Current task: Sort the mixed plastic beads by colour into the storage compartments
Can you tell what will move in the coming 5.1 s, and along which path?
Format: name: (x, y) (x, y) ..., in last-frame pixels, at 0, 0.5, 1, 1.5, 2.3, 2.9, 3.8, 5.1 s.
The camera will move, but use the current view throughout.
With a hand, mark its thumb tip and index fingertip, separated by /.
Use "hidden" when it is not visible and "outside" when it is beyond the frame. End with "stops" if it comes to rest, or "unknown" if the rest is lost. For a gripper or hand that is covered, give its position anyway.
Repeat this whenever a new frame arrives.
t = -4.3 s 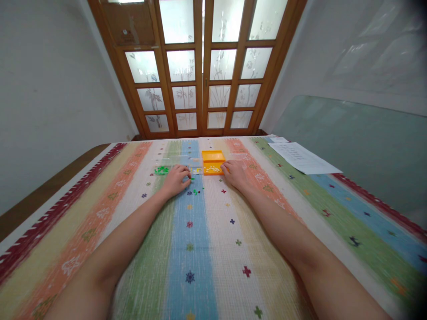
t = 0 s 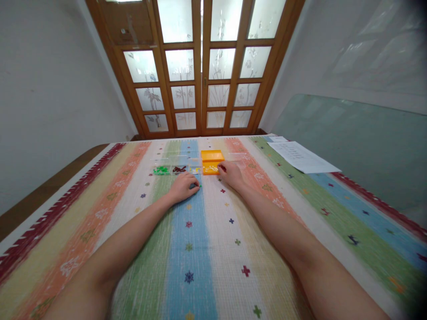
green plastic bead: (199, 186) (172, 169) hidden hidden hidden hidden hidden hidden
blue plastic bead: (184, 189) (184, 189) (184, 189) (184, 189) (203, 172) (204, 178) (230, 162) hidden
left hand: (199, 188)/(198, 188) (179, 167)/(178, 169) (177, 169)/(177, 170) (178, 170)/(179, 171) (187, 180)/(189, 179) (184, 184)/(187, 184) (183, 179)/(185, 178) (186, 178)/(188, 177)
right hand: (220, 168)/(219, 169) (216, 170)/(214, 172) (195, 189)/(192, 186) (190, 198)/(183, 193) (205, 177)/(201, 175) (204, 180)/(205, 181) (231, 162)/(229, 163) (217, 171)/(214, 171)

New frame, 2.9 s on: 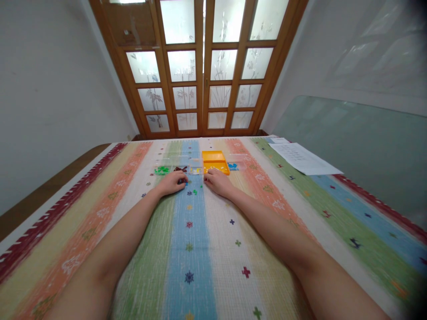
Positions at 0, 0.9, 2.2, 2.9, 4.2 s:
blue plastic bead: (205, 179) (230, 163) hidden hidden hidden
blue plastic bead: hidden hidden (197, 185) (197, 184) (227, 162)
left hand: (184, 184)/(188, 184) (184, 179)/(186, 178) (187, 179)/(188, 177) (191, 181)/(192, 181) (185, 176)/(186, 174)
right hand: (205, 180)/(205, 181) (232, 163)/(230, 164) (218, 171)/(215, 171) (200, 189)/(197, 187) (229, 164)/(226, 163)

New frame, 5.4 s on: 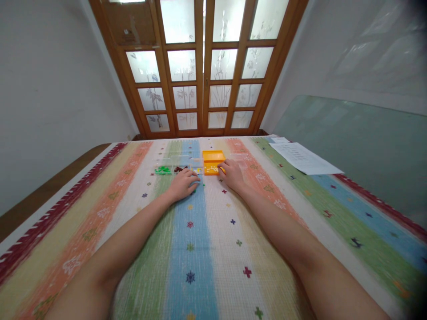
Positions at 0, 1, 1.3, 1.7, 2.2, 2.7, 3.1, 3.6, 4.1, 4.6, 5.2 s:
green plastic bead: (195, 191) (195, 191) (195, 191) (195, 191) hidden hidden hidden hidden (195, 187) (170, 166) (162, 165)
green plastic bead: hidden hidden (200, 187) (193, 180) (165, 168) (166, 170) hidden hidden hidden hidden hidden
blue plastic bead: hidden hidden hidden hidden hidden (190, 190) (206, 168) (232, 159) (235, 162) hidden hidden
left hand: (197, 184)/(200, 182) (198, 187)/(204, 186) (201, 190)/(201, 190) (196, 183)/(195, 182) (171, 168)/(171, 169) (170, 168)/(171, 169) (179, 171)/(181, 172) (195, 190)/(198, 187) (196, 191)/(197, 191) (173, 167)/(174, 166) (164, 167)/(165, 164)
right hand: (220, 169)/(218, 169) (218, 170)/(216, 170) (218, 170)/(216, 171) (215, 171)/(213, 172) (193, 195)/(188, 189) (192, 195)/(185, 190) (209, 173)/(203, 167) (236, 158)/(231, 157) (239, 159)/(234, 159) (232, 160)/(228, 163) (229, 161)/(225, 164)

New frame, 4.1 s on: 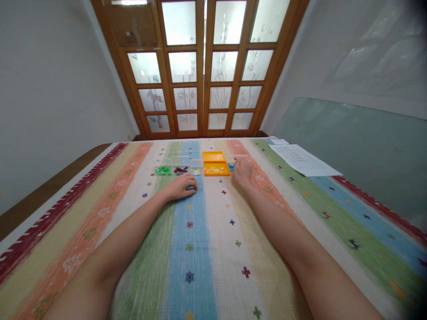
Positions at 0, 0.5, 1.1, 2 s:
green plastic bead: (194, 188) (170, 166) (162, 165) hidden
left hand: (195, 191)/(196, 192) (173, 168)/(174, 167) (164, 167)/(165, 165) (179, 172)/(182, 170)
right hand: (238, 160)/(234, 160) (232, 161)/(228, 164) (228, 162)/(224, 165) (236, 162)/(235, 164)

